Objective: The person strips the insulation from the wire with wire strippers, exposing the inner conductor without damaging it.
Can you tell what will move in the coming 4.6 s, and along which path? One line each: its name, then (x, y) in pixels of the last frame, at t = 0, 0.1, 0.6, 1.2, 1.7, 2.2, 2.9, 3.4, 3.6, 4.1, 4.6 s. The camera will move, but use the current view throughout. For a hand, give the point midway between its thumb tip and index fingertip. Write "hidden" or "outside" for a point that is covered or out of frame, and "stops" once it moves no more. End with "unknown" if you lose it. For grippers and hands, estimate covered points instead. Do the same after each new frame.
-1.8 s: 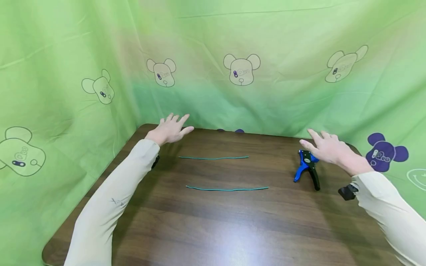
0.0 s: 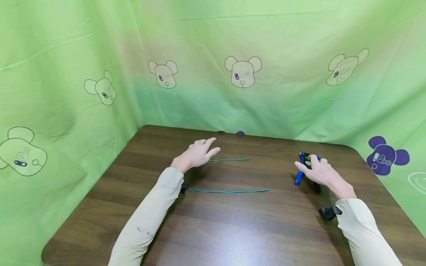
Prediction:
blue and black wire stripper: (306, 166) (306, 166) (306, 166) (306, 166) (304, 166) (304, 166) (305, 166) (307, 165) (309, 164) (308, 161) (303, 155)
left hand: (229, 143) (230, 144) (242, 154) (254, 167) (258, 181) (259, 191) (257, 193) (257, 193) (257, 193) (253, 193) (251, 189)
right hand: (316, 159) (316, 159) (317, 167) (315, 171) (317, 172) (318, 173) (319, 175) (319, 173) (318, 170) (318, 163) (313, 158)

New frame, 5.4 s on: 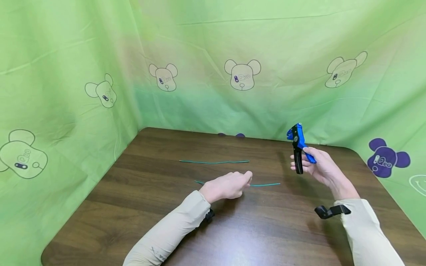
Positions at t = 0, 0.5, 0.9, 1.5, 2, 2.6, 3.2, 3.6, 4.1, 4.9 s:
blue and black wire stripper: (298, 144) (293, 143) (292, 146) (286, 148) (283, 150) (280, 153) (282, 153) (279, 156) (279, 157) (276, 160)
green insulated wire: (237, 185) (237, 184) (235, 182) (233, 181) (232, 179) (227, 177) (224, 168) (222, 163) (222, 160) (223, 159)
left hand: (256, 186) (257, 183) (255, 181) (255, 179) (252, 178) (250, 174) (249, 166) (248, 159) (246, 157) (244, 156)
right hand: (312, 151) (306, 150) (300, 151) (295, 152) (291, 161) (289, 164) (286, 164) (284, 164) (284, 166) (282, 173)

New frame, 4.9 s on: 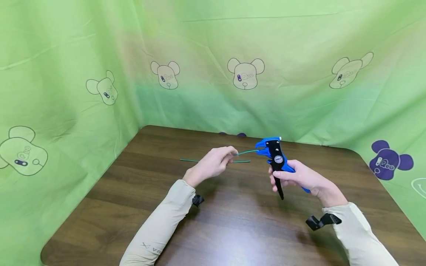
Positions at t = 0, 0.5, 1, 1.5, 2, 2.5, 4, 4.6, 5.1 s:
blue and black wire stripper: (278, 161) (277, 164) (276, 165) (276, 165) (276, 165) (276, 165) (278, 161) (297, 153) (298, 153)
green insulated wire: (224, 159) (224, 161) (225, 161) (225, 161) (225, 162) (223, 162) (222, 161) (213, 159) (219, 162)
right hand: (284, 174) (283, 177) (282, 178) (282, 178) (282, 179) (282, 181) (285, 178) (299, 170) (300, 167)

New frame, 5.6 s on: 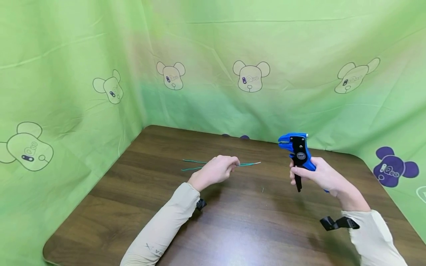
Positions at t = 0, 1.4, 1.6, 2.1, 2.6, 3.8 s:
blue and black wire stripper: (301, 158) (296, 158) (296, 158) (295, 159) (293, 160) (289, 161)
green insulated wire: (222, 166) (215, 176) (215, 178) (215, 180) stops
left hand: (248, 166) (243, 178) (243, 180) (245, 178) (249, 168) (246, 163)

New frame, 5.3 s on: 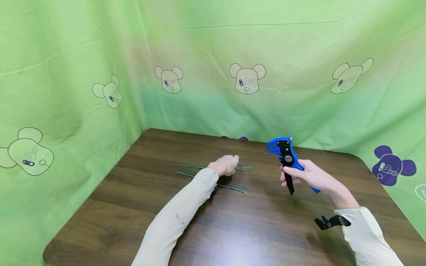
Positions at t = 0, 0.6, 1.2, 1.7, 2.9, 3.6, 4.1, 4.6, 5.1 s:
green insulated wire: (217, 168) (218, 167) (221, 165) (221, 162) (224, 157) (227, 157) stops
left hand: (246, 167) (247, 166) (254, 163) (253, 159) (255, 155) (258, 156) (259, 156) stops

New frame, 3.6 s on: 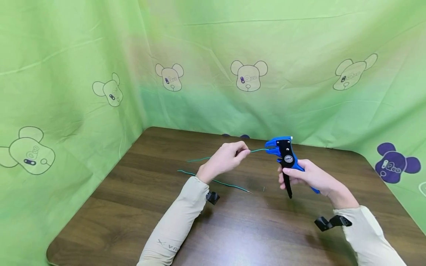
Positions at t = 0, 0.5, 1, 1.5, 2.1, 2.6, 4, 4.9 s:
right hand: (293, 171) (293, 172) (292, 173) (292, 173) (292, 173) (292, 174) (289, 179) (288, 177)

